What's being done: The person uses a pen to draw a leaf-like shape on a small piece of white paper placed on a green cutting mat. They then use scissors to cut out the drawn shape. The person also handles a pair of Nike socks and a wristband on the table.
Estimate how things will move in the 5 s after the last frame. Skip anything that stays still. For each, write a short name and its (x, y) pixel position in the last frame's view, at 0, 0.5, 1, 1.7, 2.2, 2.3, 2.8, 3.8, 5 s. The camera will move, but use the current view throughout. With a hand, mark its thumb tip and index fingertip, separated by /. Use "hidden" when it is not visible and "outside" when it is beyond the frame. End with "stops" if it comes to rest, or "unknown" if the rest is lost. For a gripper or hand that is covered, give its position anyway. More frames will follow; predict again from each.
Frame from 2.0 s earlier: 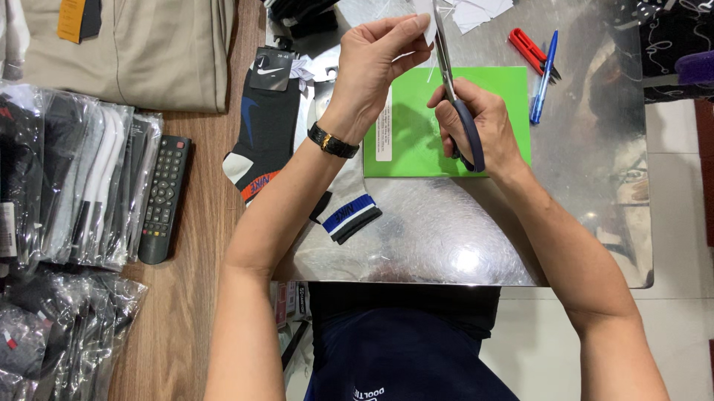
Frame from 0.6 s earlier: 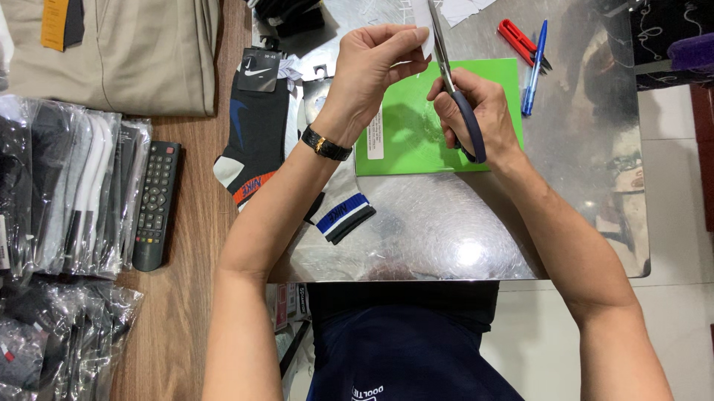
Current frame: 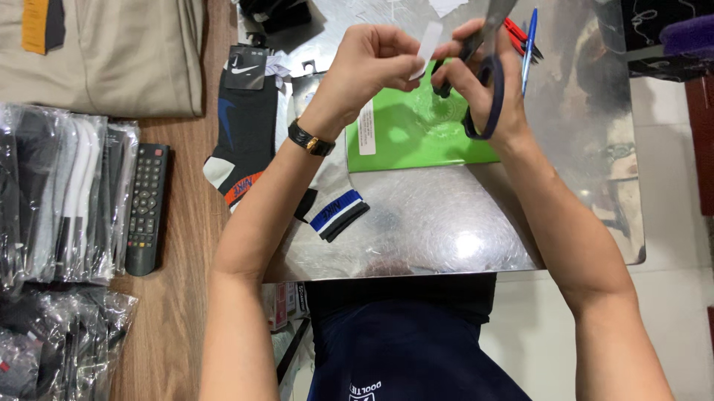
scissors with dark blue handles: (480, 50) (497, 39) (444, 70) (461, 59) (508, 44) (503, 47) (502, 43) (432, 84) (435, 83)
small piece of white paper: (426, 49) (435, 52) (418, 14) (423, 17) (449, 45) (446, 46) (449, 53) (414, 16) (408, 24)
left hand: (419, 60)/(423, 58) (424, 57)/(425, 53) (399, 19)/(407, 25) (406, 24)/(410, 31) (435, 53)/(442, 57) (438, 57)/(442, 62) (432, 60)/(435, 50) (395, 13)/(406, 13) (387, 15)/(398, 19)
right hand: (450, 67)/(458, 41) (451, 56)/(476, 37) (442, 80)/(418, 74) (459, 74)/(437, 65) (466, 54)/(486, 37) (464, 57)/(483, 39) (462, 55)/(483, 37) (420, 103)/(414, 93) (423, 101)/(421, 101)

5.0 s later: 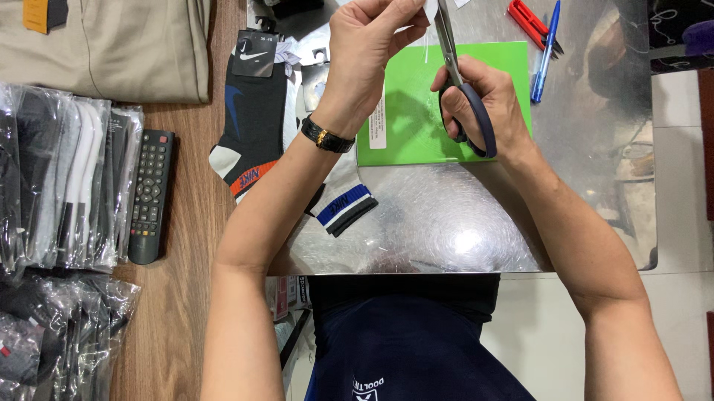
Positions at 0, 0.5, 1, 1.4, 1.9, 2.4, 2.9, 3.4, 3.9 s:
small piece of white paper: (430, 9) (429, 12) (437, 21) (438, 21) outside (443, 6) stops
left hand: outside/(420, 4) (411, 1)/(420, 4) (427, 14)/(433, 15) (428, 13)/(434, 16) (418, 6)/outside (424, 17)/(429, 7) stops
right hand: (443, 93)/(437, 92) (441, 95)/(439, 94) (449, 93)/(441, 90) (446, 90)/(445, 91) (457, 96)/(427, 79) (449, 97)/(426, 82) (437, 99)/(425, 83) (435, 95)/(427, 83) (440, 93)/(428, 86)

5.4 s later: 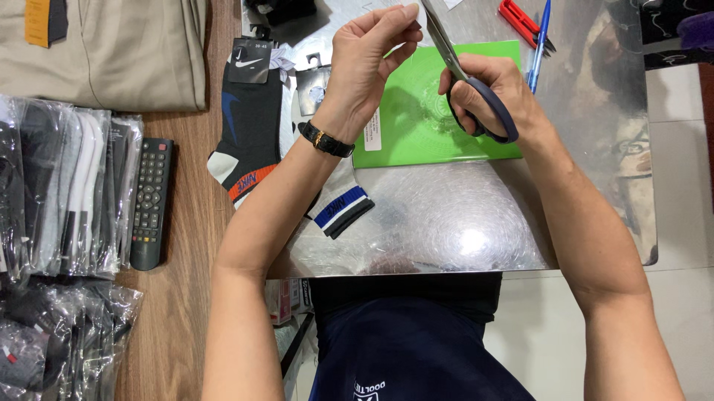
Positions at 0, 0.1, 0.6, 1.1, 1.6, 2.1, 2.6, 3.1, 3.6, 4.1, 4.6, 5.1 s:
scissors with dark blue handles: (457, 69) (459, 69) (494, 41) (485, 49) (503, 40) (523, 28) (486, 42) (471, 46) stops
small piece of white paper: (417, 13) (419, 13) (453, 61) (442, 52) (459, 68) (462, 47) outside outside outside hidden hidden hidden
left hand: (406, 15)/(411, 17) (407, 17)/(413, 19) (437, 56)/(442, 44) (444, 52)/(440, 41) (449, 78)/(456, 54) (449, 41)/(450, 46) outside outside outside outside outside outside
right hand: (448, 88)/(446, 93) (449, 90)/(448, 94) (466, 58)/(469, 43) (448, 67)/(466, 49) (469, 57)/(487, 36) (475, 36)/(504, 14) (497, 35)/(456, 55) (478, 52)/(445, 66) (474, 52)/(447, 69) (482, 48)/(447, 63) (472, 47)/(447, 65) (477, 46)/(452, 67)

